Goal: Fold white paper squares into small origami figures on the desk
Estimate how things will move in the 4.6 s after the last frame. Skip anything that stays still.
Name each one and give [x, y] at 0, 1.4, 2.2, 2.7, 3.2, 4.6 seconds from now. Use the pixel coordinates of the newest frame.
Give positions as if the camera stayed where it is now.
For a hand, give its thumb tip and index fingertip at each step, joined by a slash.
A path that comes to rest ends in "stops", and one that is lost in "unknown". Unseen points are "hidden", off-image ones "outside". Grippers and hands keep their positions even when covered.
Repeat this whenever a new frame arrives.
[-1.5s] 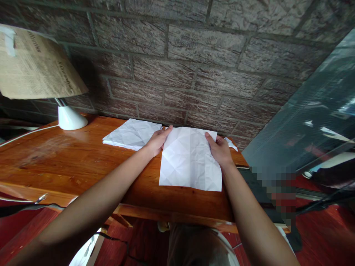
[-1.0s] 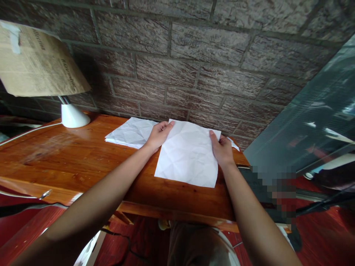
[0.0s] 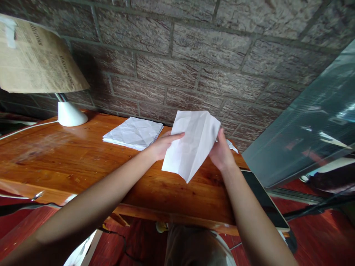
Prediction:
creased white paper square: [192, 143] [182, 153] [184, 134] [177, 138] [177, 136] [180, 172]
left hand: [187, 135]/[189, 135] [178, 134]/[175, 126] [165, 122]/[162, 126] [166, 122]/[163, 117] [165, 119]/[169, 123] [195, 142]/[192, 139]

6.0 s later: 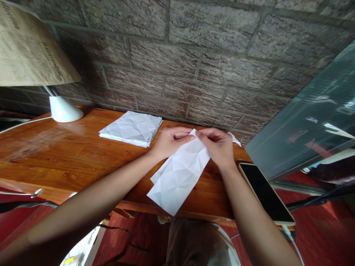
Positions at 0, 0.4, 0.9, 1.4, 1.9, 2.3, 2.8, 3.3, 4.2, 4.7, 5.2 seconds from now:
left hand: [197, 137]/[196, 133] [197, 139]/[196, 134] [196, 138]/[196, 134] [196, 137]/[196, 134] [197, 137]/[195, 138] [196, 139]/[195, 138] [196, 140]/[195, 137] [196, 139]/[195, 138] [197, 144]/[197, 144] [196, 143]/[197, 146] [198, 146]/[197, 145]

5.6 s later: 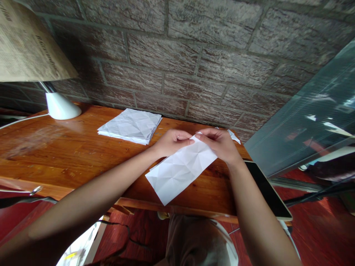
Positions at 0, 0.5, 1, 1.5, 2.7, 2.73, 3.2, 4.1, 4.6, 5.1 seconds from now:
creased white paper square: [181, 168] [181, 167] [197, 143] [201, 136] [198, 134] [198, 134] [198, 134] stops
left hand: [197, 143]/[197, 144] [196, 141]/[197, 143] [188, 137]/[186, 129] [183, 128]/[180, 119] [179, 119]/[173, 119] [179, 119]/[173, 119] [179, 119]/[172, 118] [179, 118]/[171, 117] [177, 115]/[171, 116] [176, 116]/[170, 116]
right hand: [196, 136]/[196, 136] [196, 135]/[196, 137] [217, 124]/[217, 124] [224, 121]/[224, 122] stops

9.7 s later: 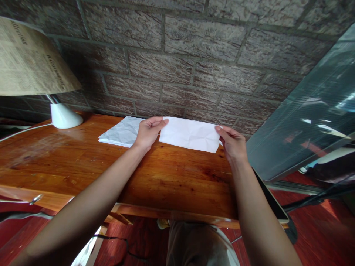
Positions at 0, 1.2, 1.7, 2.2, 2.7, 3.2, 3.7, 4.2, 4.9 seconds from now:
creased white paper square: [190, 134] [190, 135] [191, 135] [192, 128] [194, 119] stops

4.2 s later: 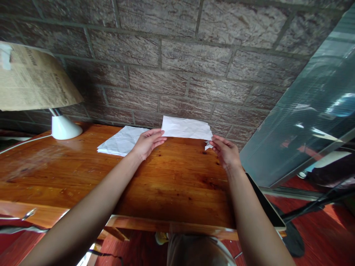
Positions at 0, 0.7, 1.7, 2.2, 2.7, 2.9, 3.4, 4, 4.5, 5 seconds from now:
creased white paper square: [186, 128] [188, 129] [194, 142] [188, 141] [188, 141] [188, 141] [186, 150] [186, 147] stops
left hand: [165, 132]/[163, 130] [167, 133]/[165, 133] [169, 132]/[166, 137] [173, 140]/[172, 140] [169, 136]/[167, 135] [168, 138]/[166, 136] [167, 138]/[165, 136] [163, 138]/[162, 138] [162, 129]/[165, 126] [162, 134]/[168, 127]
right hand: [211, 138]/[214, 136] [212, 137]/[216, 135] [202, 139]/[201, 140] [204, 139]/[204, 136] [203, 141]/[203, 138] [204, 144]/[203, 139] [204, 145]/[204, 141] [212, 137]/[207, 138] [205, 140]/[206, 136] [206, 138]/[207, 136]

